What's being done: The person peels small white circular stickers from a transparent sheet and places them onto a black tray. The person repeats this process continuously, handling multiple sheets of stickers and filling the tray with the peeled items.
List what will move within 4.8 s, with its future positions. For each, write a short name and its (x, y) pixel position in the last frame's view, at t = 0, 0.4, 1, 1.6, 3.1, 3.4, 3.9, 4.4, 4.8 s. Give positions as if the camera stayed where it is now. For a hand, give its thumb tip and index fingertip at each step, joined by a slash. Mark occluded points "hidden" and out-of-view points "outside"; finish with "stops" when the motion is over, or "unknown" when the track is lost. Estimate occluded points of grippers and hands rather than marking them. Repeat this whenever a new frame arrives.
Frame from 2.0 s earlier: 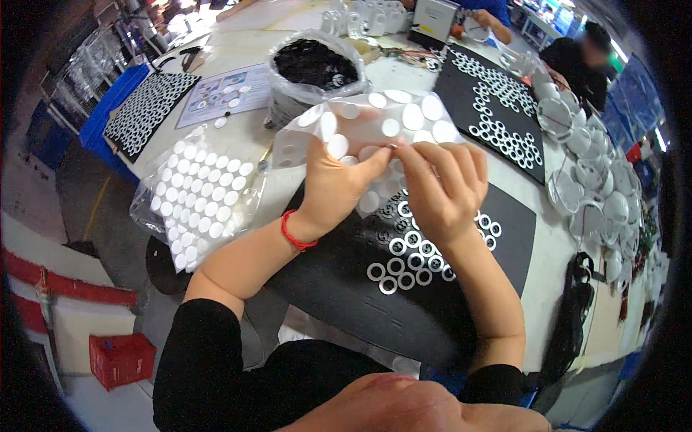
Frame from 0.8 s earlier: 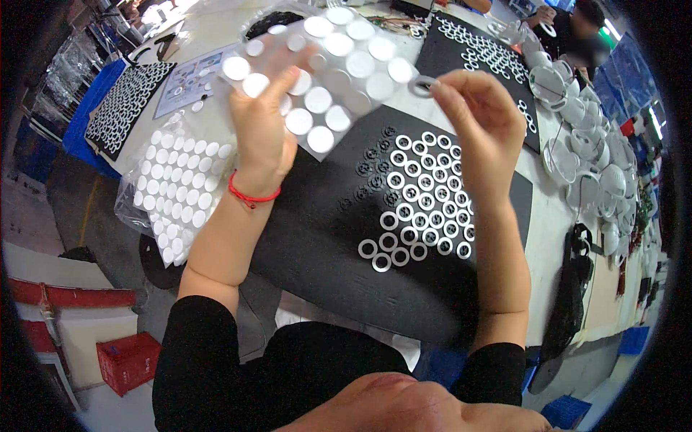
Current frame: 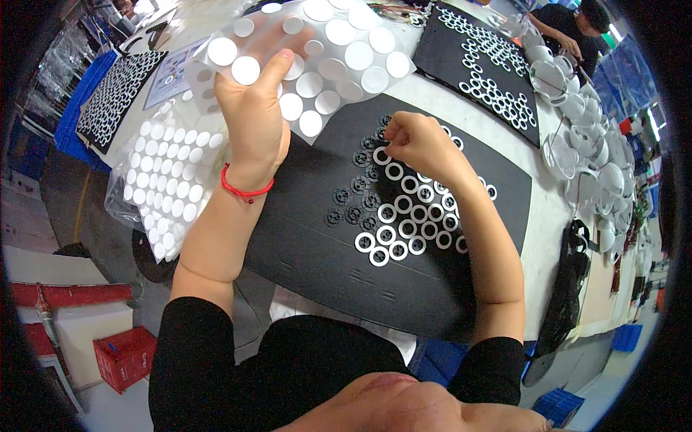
transparent sheet of white round stickers: (303, 59) (307, 60) (318, 69) (340, 73) (372, 85) (364, 81) (362, 80) (343, 70) (313, 54)
white ring sticker: hidden hidden hidden hidden hidden (369, 109) (372, 101) (374, 119) (377, 163)
left hand: (292, 52)/(271, 19) (297, 50)/(286, 22) (302, 56)/(299, 29) (356, 94)/(363, 55) (381, 119)/(381, 76) (371, 110)/(381, 84) (356, 81)/(366, 52) (332, 64)/(331, 39) (289, 49)/(282, 25)
right hand: (391, 150)/(393, 139) (393, 148)/(397, 137) (394, 134)/(394, 132) (380, 114)/(385, 82) (390, 118)/(389, 105) (391, 130)/(384, 111) (395, 129)/(385, 107) (386, 133)/(384, 121) (380, 152)/(385, 142)

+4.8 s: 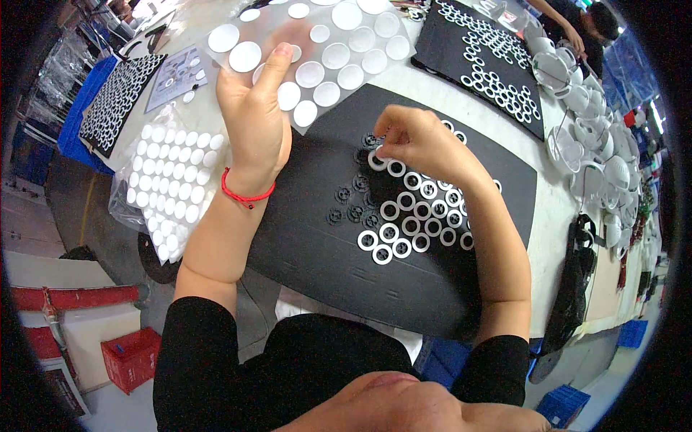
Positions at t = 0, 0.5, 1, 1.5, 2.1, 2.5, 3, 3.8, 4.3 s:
transparent sheet of white round stickers: (308, 52) (316, 58) (321, 60) (329, 56) (360, 59) (376, 63) (354, 38) (366, 24) (372, 38)
left hand: (283, 48)/(275, 25) (296, 53)/(289, 27) (303, 51)/(301, 35) (309, 43)/(318, 18) (338, 101)/(331, 57) (334, 85)/(330, 57) (315, 74)/(301, 43) (319, 73)/(319, 55) (300, 78)/(309, 70)
right hand: (381, 149)/(386, 138) (387, 157)/(387, 150) (390, 157)/(388, 150) (409, 96)/(415, 91) (371, 111)/(370, 98) (357, 118)/(360, 110) (344, 100)/(350, 93) (330, 85)/(332, 82) (342, 90)/(342, 79)

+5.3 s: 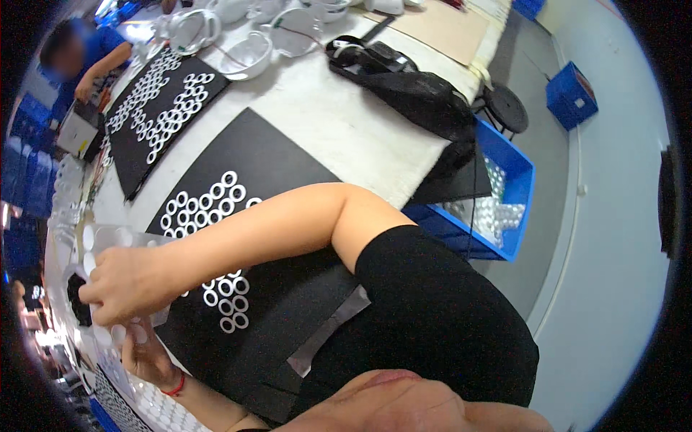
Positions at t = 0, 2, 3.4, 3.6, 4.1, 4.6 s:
transparent sheet of white round stickers: (108, 270) (116, 293) (127, 302) (126, 301) (116, 299) (111, 295)
left hand: (122, 337)/(113, 311) (131, 309)/(110, 290) (131, 302)/(121, 288) (131, 301)/(122, 288) (127, 311)/(115, 301) (126, 312)/(112, 300)
right hand: (121, 320)/(116, 313) (126, 304)/(119, 310) (120, 289)/(116, 288) (123, 294)/(118, 290) (130, 310)/(121, 307) (135, 315)/(117, 312)

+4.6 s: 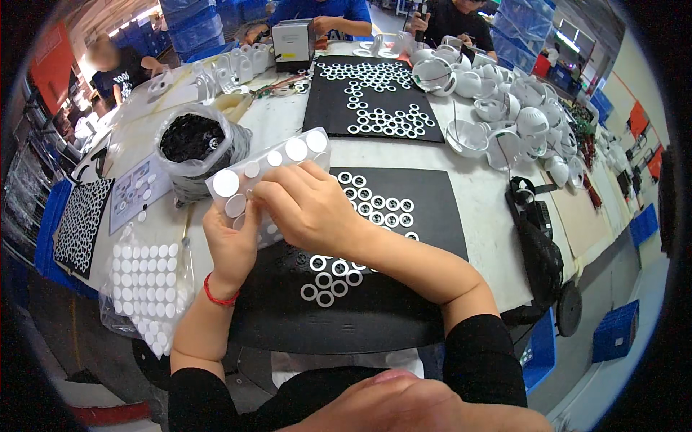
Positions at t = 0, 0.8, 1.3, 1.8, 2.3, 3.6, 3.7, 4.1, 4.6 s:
transparent sheet of white round stickers: (265, 173) (269, 179) (268, 177) (230, 176) (229, 183) (232, 178) (233, 177) (227, 175) (224, 177)
white ring sticker: (251, 197) (245, 198) (249, 195) (267, 184) (370, 121) (376, 133) (375, 137) (385, 120) (318, 181)
left hand: (255, 198)/(252, 175) (236, 203)/(240, 180) (242, 188)/(244, 173) (199, 178)/(198, 163) (201, 184)/(200, 165) (198, 187)/(196, 167) (199, 187)/(198, 167) (201, 185)/(197, 164) (198, 185)/(193, 163)
right hand: (271, 210)/(261, 190) (270, 222)/(258, 199) (273, 227)/(264, 213) (273, 191)/(272, 181) (372, 118)/(372, 116) (380, 126)/(377, 128) (379, 135)/(379, 132) (393, 110)/(388, 105) (326, 171)/(321, 170)

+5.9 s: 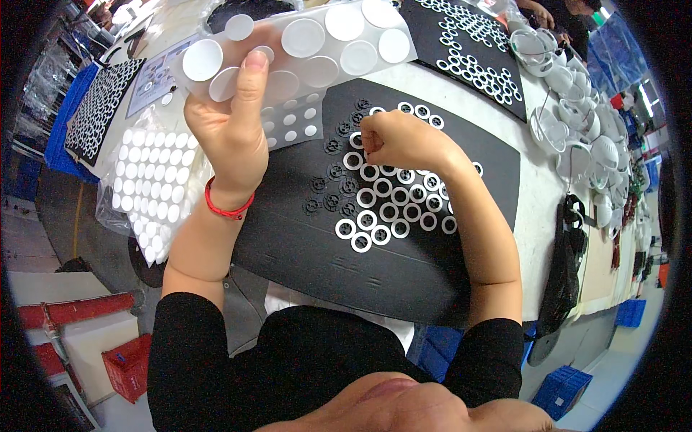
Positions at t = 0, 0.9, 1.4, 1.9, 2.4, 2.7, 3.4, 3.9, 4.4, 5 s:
transparent sheet of white round stickers: (290, 63) (330, 67) (332, 66) (321, 69) (321, 78) (321, 79) (297, 59) (317, 79) (316, 75) (317, 82)
left hand: (255, 56)/(255, 32) (310, 67)/(313, 47) (324, 66)/(327, 41) (315, 87)/(311, 63) (327, 97)/(318, 71) (323, 96)/(313, 72) (295, 66)/(281, 48) (326, 95)/(317, 72) (329, 91)/(321, 66) (335, 100)/(324, 77)
right hand: (375, 158)/(376, 147) (402, 56)/(399, 46) (394, 68)/(404, 52) (358, 99)/(349, 59) (357, 124)/(347, 81) (352, 123)/(350, 85) (408, 134)/(404, 122) (370, 115)/(354, 86) (359, 106)/(354, 71) (361, 114)/(354, 81)

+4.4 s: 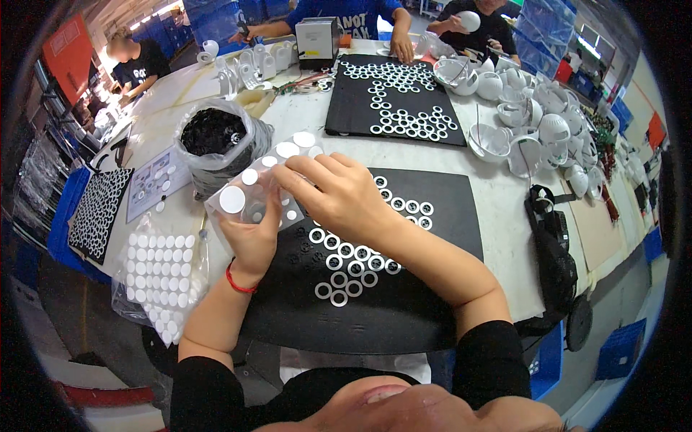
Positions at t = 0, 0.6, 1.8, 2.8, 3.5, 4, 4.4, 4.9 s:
transparent sheet of white round stickers: (263, 178) (265, 183) (263, 193) (270, 185) (261, 185) (261, 183) (269, 184) (266, 187)
left hand: (276, 187)/(266, 170) (282, 192)/(270, 177) (289, 188)/(279, 174) (276, 192)/(263, 174) (264, 193)/(253, 175) (277, 190)/(262, 173) (287, 187)/(274, 171) (282, 187)/(267, 171)
right hand: (297, 193)/(286, 169) (301, 198)/(288, 176) (306, 186)/(294, 176) (301, 193)/(292, 178) (291, 203)/(286, 186) (292, 184)/(294, 177) (300, 178)/(301, 171) (292, 194)/(290, 185)

